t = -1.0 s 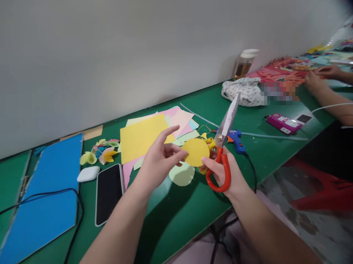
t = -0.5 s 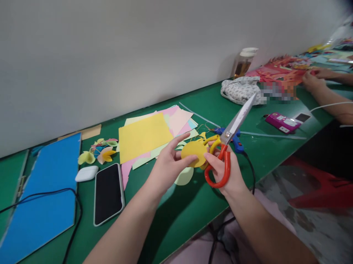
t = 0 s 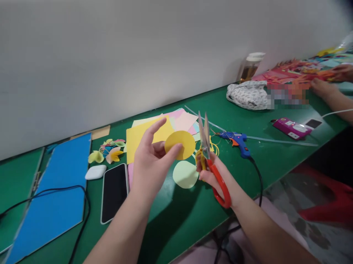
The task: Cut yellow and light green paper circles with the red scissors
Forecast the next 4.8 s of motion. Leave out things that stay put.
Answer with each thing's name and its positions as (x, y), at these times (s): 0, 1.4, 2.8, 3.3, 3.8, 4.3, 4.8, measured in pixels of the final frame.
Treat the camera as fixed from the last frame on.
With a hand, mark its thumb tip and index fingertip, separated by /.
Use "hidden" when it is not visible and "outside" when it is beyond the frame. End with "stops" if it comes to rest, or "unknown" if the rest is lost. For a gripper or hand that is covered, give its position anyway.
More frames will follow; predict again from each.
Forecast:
red and yellow handled scissors: (208, 158) (197, 162) stops
yellow paper circle: (180, 144) (167, 140) (167, 141) (167, 140) (165, 139) (164, 139) (162, 138)
left hand: (182, 145)/(165, 119) (170, 138)/(154, 120) (171, 141)/(154, 119) (171, 141)/(155, 118) (169, 140)/(150, 118) (168, 139)/(149, 117) (166, 136)/(146, 117)
right hand: (195, 170)/(199, 158) (185, 175)/(190, 169) (185, 176)/(191, 170) (186, 174)/(190, 170) (185, 178)/(191, 170) stops

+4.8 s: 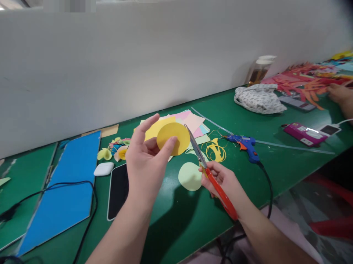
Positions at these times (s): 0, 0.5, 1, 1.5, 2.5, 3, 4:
left hand: (177, 136)/(158, 117) (176, 137)/(156, 116) (174, 135)/(154, 115) (173, 136)/(154, 115) (182, 141)/(175, 129) (181, 141)/(170, 122) (177, 137)/(166, 121)

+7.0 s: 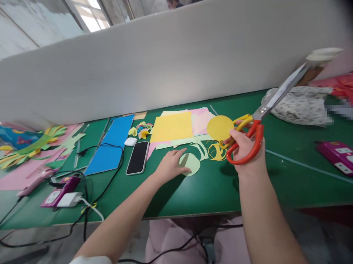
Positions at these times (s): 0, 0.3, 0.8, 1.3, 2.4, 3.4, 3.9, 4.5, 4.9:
red and yellow handled scissors: (257, 117) (273, 128) (272, 128) (264, 129) (258, 129) (255, 130) (253, 130) (250, 128) (225, 135)
yellow paper circle: (220, 128) (236, 132) (237, 133) (229, 135) (222, 137) (220, 136) (218, 137) (210, 127) (192, 114)
light green paper circle: (190, 164) (191, 164) (198, 124) (221, 135) (219, 139) (219, 137) (217, 138) (209, 128) (191, 115)
left hand: (189, 169)/(185, 149) (194, 167)/(194, 146) (197, 124)/(197, 126) (217, 124)/(221, 129) (226, 135)/(217, 119) (223, 134)/(217, 118) (223, 135)/(216, 121) (214, 127)/(206, 112) (194, 112)/(182, 100)
right hand: (229, 130)/(237, 123) (244, 137)/(253, 132) (246, 135)/(255, 132) (238, 135)/(246, 131) (231, 138)/(242, 131) (229, 138)/(240, 132) (227, 139)/(239, 132) (229, 135)/(236, 133) (212, 142)/(216, 137)

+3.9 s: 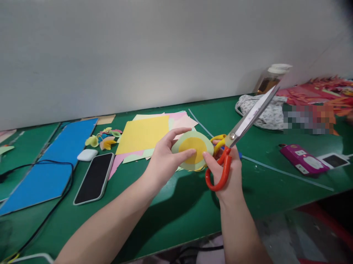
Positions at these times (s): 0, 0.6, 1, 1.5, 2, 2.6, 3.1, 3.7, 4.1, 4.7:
red and yellow handled scissors: (229, 142) (227, 140) (200, 147) (184, 155) (184, 156) (184, 156) (184, 157) (183, 156) (186, 155) (186, 157)
yellow paper circle: (192, 150) (182, 140) (156, 125) (145, 120) (148, 122) (147, 122) (143, 120) (146, 123) (151, 126) (147, 126)
light green paper circle: (192, 150) (182, 140) (154, 124) (143, 120) (145, 121) (144, 121) (140, 120) (143, 123) (149, 126) (142, 127)
left hand: (198, 149)/(190, 130) (187, 140)/(177, 120) (158, 122)/(143, 105) (148, 117)/(130, 103) (149, 119)/(134, 106) (150, 118)/(133, 106) (146, 118)/(126, 100) (150, 121)/(134, 102) (154, 126)/(141, 105) (150, 125)/(133, 96)
right hand: (202, 153)/(216, 144) (204, 148)/(212, 145) (186, 158)/(191, 149) (170, 166)/(176, 159) (169, 166)/(177, 160) (169, 168)/(177, 164) (169, 168)/(179, 166) (171, 169)/(177, 161) (174, 167)/(179, 160) (172, 173)/(182, 164)

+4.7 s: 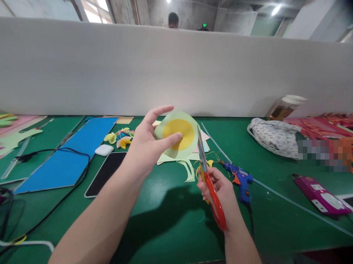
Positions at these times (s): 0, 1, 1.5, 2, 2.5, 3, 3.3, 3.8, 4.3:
red and yellow handled scissors: (205, 169) (208, 170) (208, 172) (210, 173) (213, 173) (244, 164) (229, 168) (236, 165) (202, 169)
yellow paper circle: (179, 135) (182, 141) (179, 143) (178, 143) (178, 146) (195, 164) (204, 179) (205, 165) (174, 126)
light green paper circle: (177, 135) (181, 142) (178, 143) (177, 144) (177, 146) (195, 164) (203, 180) (206, 163) (172, 126)
left hand: (182, 135)/(172, 108) (184, 143)/(177, 111) (184, 143)/(179, 111) (183, 143)/(178, 112) (182, 147)/(181, 116) (194, 164)/(203, 139) (202, 180)/(217, 158) (207, 165)/(207, 142) (176, 126)/(159, 109)
right hand: (192, 182)/(198, 175) (200, 182)/(199, 175) (195, 189)/(201, 179) (197, 191)/(205, 180) (204, 197)/(211, 183) (221, 172)/(230, 164) (208, 179)/(219, 165) (215, 168)/(226, 165) (186, 179)/(194, 171)

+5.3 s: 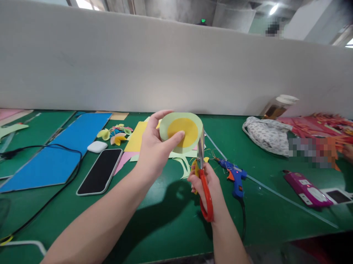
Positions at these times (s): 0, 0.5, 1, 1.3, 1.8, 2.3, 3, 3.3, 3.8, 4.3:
yellow paper circle: (183, 132) (187, 138) (187, 138) (187, 137) (185, 136) (182, 136) (179, 135) (178, 136) (175, 137) (179, 141)
light green paper circle: (181, 132) (186, 137) (186, 137) (185, 137) (183, 135) (180, 134) (177, 134) (175, 134) (174, 135) (177, 139)
left hand: (183, 132)/(172, 113) (189, 137)/(178, 119) (188, 137)/(178, 119) (188, 137)/(178, 118) (187, 136)/(176, 115) (184, 136)/(175, 111) (180, 135)/(172, 108) (180, 135)/(173, 108) (178, 137)/(173, 110) (181, 141)/(177, 113)
right hand: (185, 175)/(192, 170) (189, 172)/(195, 168) (189, 172)/(195, 168) (189, 172)/(195, 169) (190, 171)/(195, 171) (188, 175)/(195, 173) (190, 177)/(198, 176) (188, 182)/(200, 178) (191, 185)/(205, 181) (190, 187)/(199, 177)

